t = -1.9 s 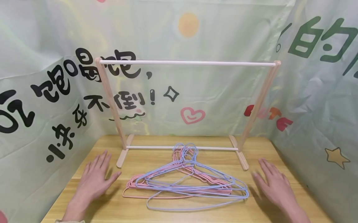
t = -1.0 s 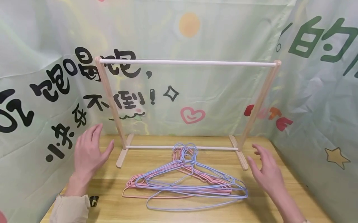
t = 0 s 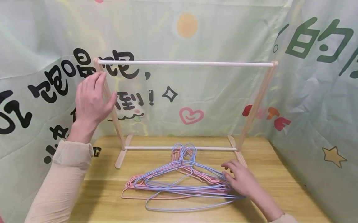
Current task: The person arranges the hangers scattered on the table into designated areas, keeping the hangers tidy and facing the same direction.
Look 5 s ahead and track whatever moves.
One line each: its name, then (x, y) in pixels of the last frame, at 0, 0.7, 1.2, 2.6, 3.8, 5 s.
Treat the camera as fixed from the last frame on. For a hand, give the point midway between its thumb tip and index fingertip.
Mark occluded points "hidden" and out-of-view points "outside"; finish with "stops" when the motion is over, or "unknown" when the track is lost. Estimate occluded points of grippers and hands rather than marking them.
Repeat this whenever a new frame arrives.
blue wire hanger: (183, 176) (183, 176) (182, 175) (182, 169) (190, 150) (198, 135)
left hand: (112, 81) (115, 61) (120, 60) (119, 63) stops
right hand: (225, 170) (221, 174) (221, 172) (229, 166) (239, 157) (248, 149)

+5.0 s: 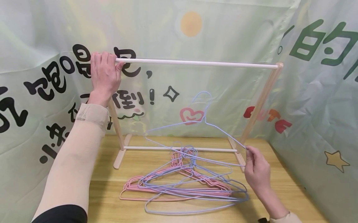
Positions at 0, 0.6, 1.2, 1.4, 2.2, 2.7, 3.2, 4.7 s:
blue wire hanger: (200, 137) (212, 123) (231, 109) (239, 104) (263, 102) (262, 108) stops
right hand: (251, 151) (265, 137) (284, 125) (292, 123) (315, 121) (313, 126) (309, 128) (258, 133)

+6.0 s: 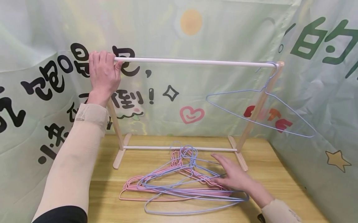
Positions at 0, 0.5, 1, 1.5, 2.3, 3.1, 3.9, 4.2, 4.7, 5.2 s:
blue wire hanger: (183, 168) (183, 168) (184, 169) (184, 167) (187, 157) (197, 140) (220, 119) (233, 108) (252, 99) (257, 102)
right hand: (215, 168) (211, 170) (211, 172) (214, 171) (219, 165) (227, 152) (251, 136) (263, 128) (280, 120) (285, 121)

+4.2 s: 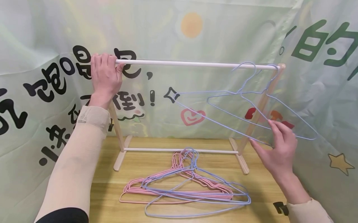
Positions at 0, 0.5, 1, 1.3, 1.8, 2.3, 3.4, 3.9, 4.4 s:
blue wire hanger: (234, 110) (253, 101) (258, 104) (258, 107) (258, 110) stops
right hand: (264, 130) (282, 122) (287, 123) (286, 125) (286, 127) (289, 124) (274, 135) (250, 149) (229, 166)

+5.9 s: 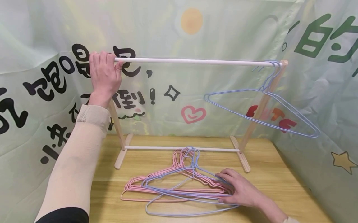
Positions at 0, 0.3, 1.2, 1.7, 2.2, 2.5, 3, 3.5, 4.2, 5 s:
blue wire hanger with notched shoulders: (194, 181) (194, 181) (194, 180) (195, 172) (200, 159) (204, 151) (212, 138) (223, 121) (246, 103) (253, 106)
right hand: (220, 189) (220, 190) (221, 188) (223, 182) (229, 173) (234, 166) (243, 153) (257, 138) (275, 121) (282, 123)

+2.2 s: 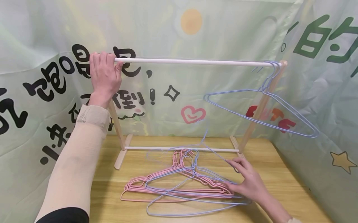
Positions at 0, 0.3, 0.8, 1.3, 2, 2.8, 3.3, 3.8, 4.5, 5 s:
blue wire hanger with notched shoulders: (200, 159) (204, 151) (211, 138) (223, 121) (246, 103) (253, 106) stops
right hand: (228, 172) (233, 166) (243, 153) (256, 137) (274, 121) (281, 123) (280, 126) (280, 125) (279, 124) (277, 128)

